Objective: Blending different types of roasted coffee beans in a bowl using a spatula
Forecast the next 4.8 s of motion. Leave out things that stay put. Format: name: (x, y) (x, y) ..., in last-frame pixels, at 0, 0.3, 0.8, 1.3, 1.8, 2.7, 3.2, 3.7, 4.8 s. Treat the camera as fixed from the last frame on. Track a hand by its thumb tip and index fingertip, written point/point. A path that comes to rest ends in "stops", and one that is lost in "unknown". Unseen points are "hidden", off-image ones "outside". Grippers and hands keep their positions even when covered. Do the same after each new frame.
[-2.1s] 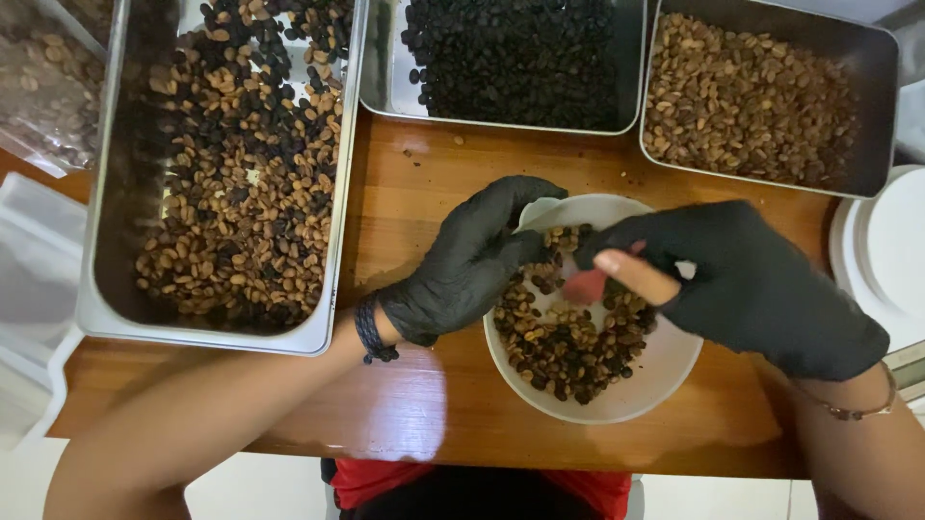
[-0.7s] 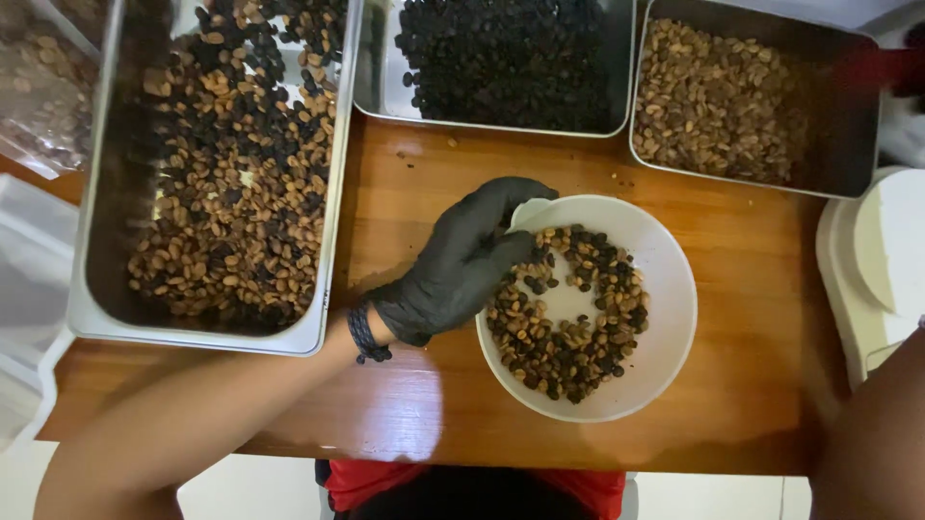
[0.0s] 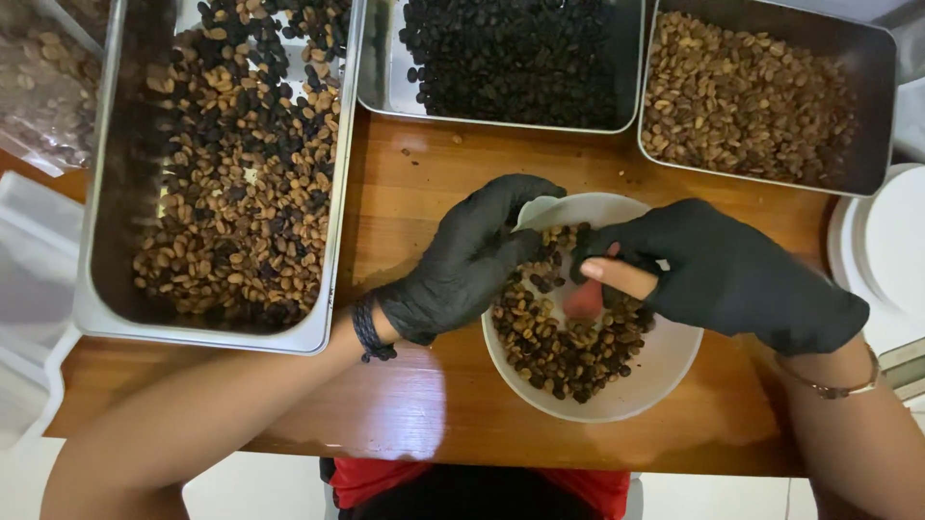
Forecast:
small red spoon: (591, 290) (585, 318) (583, 271) (573, 300) (793, 182) (581, 269) (564, 295) (579, 288) (572, 296)
right hand: (584, 268)/(606, 296) (578, 296)/(594, 322) (585, 246)/(628, 280) (570, 274)/(613, 310) (771, 132)/(757, 144) (590, 248)/(586, 264) (566, 268)/(577, 306) (582, 264)/(584, 289) (579, 261)/(583, 296)

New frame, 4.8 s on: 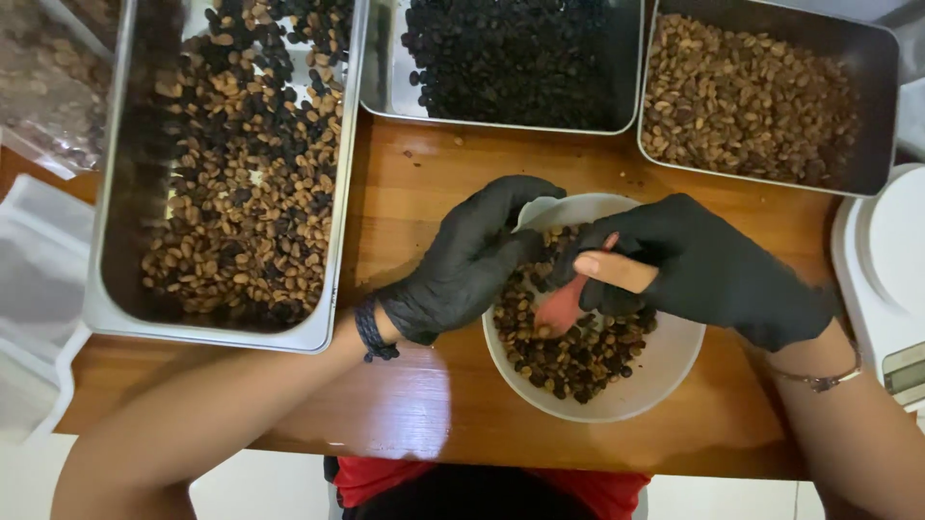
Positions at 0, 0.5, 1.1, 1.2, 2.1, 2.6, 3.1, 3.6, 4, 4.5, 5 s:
small red spoon: (569, 296) (551, 318) (859, 142) (838, 149) (590, 232) (548, 308) (572, 258) (565, 309) (571, 311) (547, 309) (557, 304)
right hand: (575, 262)/(580, 297) (552, 289)/(567, 310) (872, 104)/(835, 130) unknown

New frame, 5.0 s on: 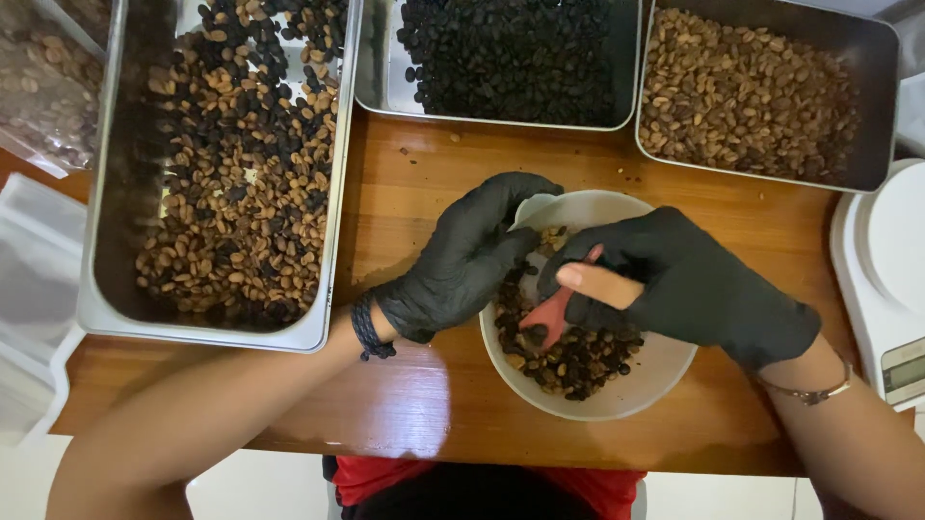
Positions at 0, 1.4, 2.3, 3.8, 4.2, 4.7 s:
small red spoon: (556, 303) (654, 60) (551, 293) (576, 248) (584, 250) (608, 239)
right hand: (559, 272)/(579, 304) (699, 110)/(704, 88) (559, 264)/(561, 291) (593, 219)/(589, 241) (607, 214)/(597, 232) (624, 204)/(631, 242)

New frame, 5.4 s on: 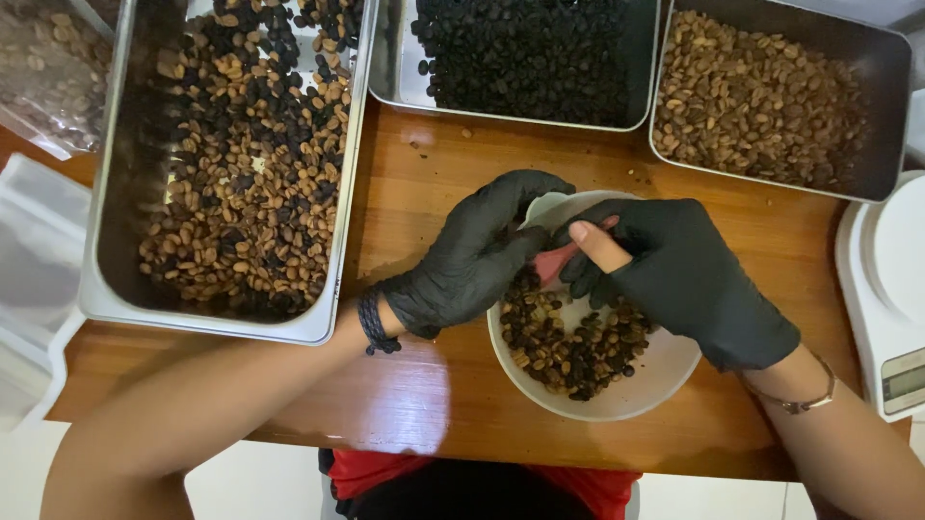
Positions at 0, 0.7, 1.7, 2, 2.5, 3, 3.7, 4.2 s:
small red spoon: (561, 256) (570, 251) outside (567, 244) (571, 265) (564, 267) (554, 277) (548, 284)
right hand: (574, 228)/(583, 265) (586, 226)/(581, 243) outside/(715, 80) (608, 175)/(593, 214) (586, 219)/(591, 255) (585, 227)/(593, 264) (574, 235)/(588, 282) (566, 244)/(549, 234)

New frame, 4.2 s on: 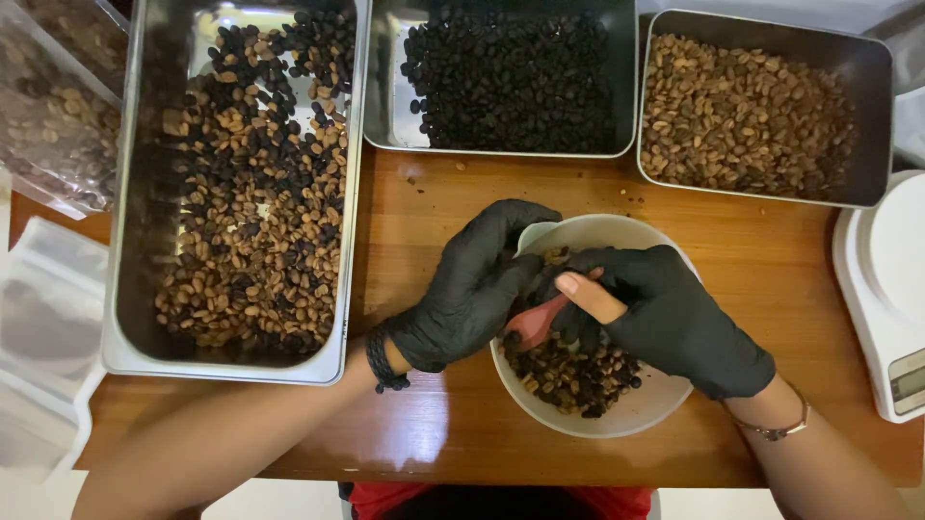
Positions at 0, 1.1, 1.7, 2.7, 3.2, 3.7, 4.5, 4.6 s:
small red spoon: (546, 313) (542, 319) (624, 239) (558, 278) (537, 286) (567, 267) (535, 298) (534, 303)
right hand: (562, 275)/(544, 264) (562, 285)/(580, 313) (683, 187)/(640, 224) (568, 234)/(584, 278) (551, 238)/(557, 283) (582, 211)/(602, 268) (551, 251)/(552, 284) (548, 255)/(551, 298)

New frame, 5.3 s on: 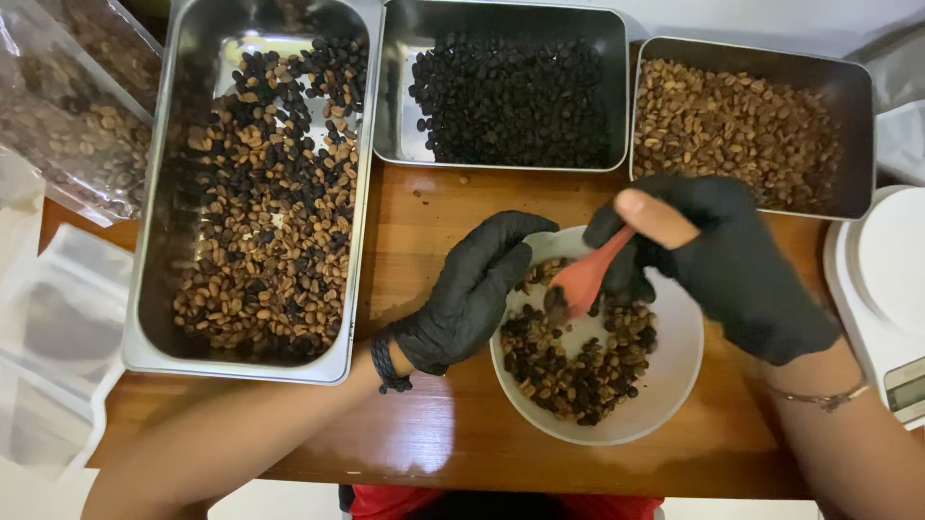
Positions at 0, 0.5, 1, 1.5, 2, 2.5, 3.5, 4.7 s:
small red spoon: (596, 267) (612, 261) (607, 289) (611, 292) (619, 287) (623, 289) (822, 104) (569, 316)
left hand: (523, 245)/(547, 231) (529, 280)/(547, 241) (576, 335)/(589, 312) (569, 326)/(586, 317) (572, 320)/(589, 307) (549, 314)/(593, 306) (544, 174)/(586, 92) (527, 274)/(552, 219)
right hand: (617, 199)/(586, 245) (636, 195)/(611, 246) (610, 225)/(639, 297) (620, 222)/(630, 275) (629, 223)/(634, 278) (631, 220)/(665, 289) outside/(860, 93) (571, 285)/(566, 314)

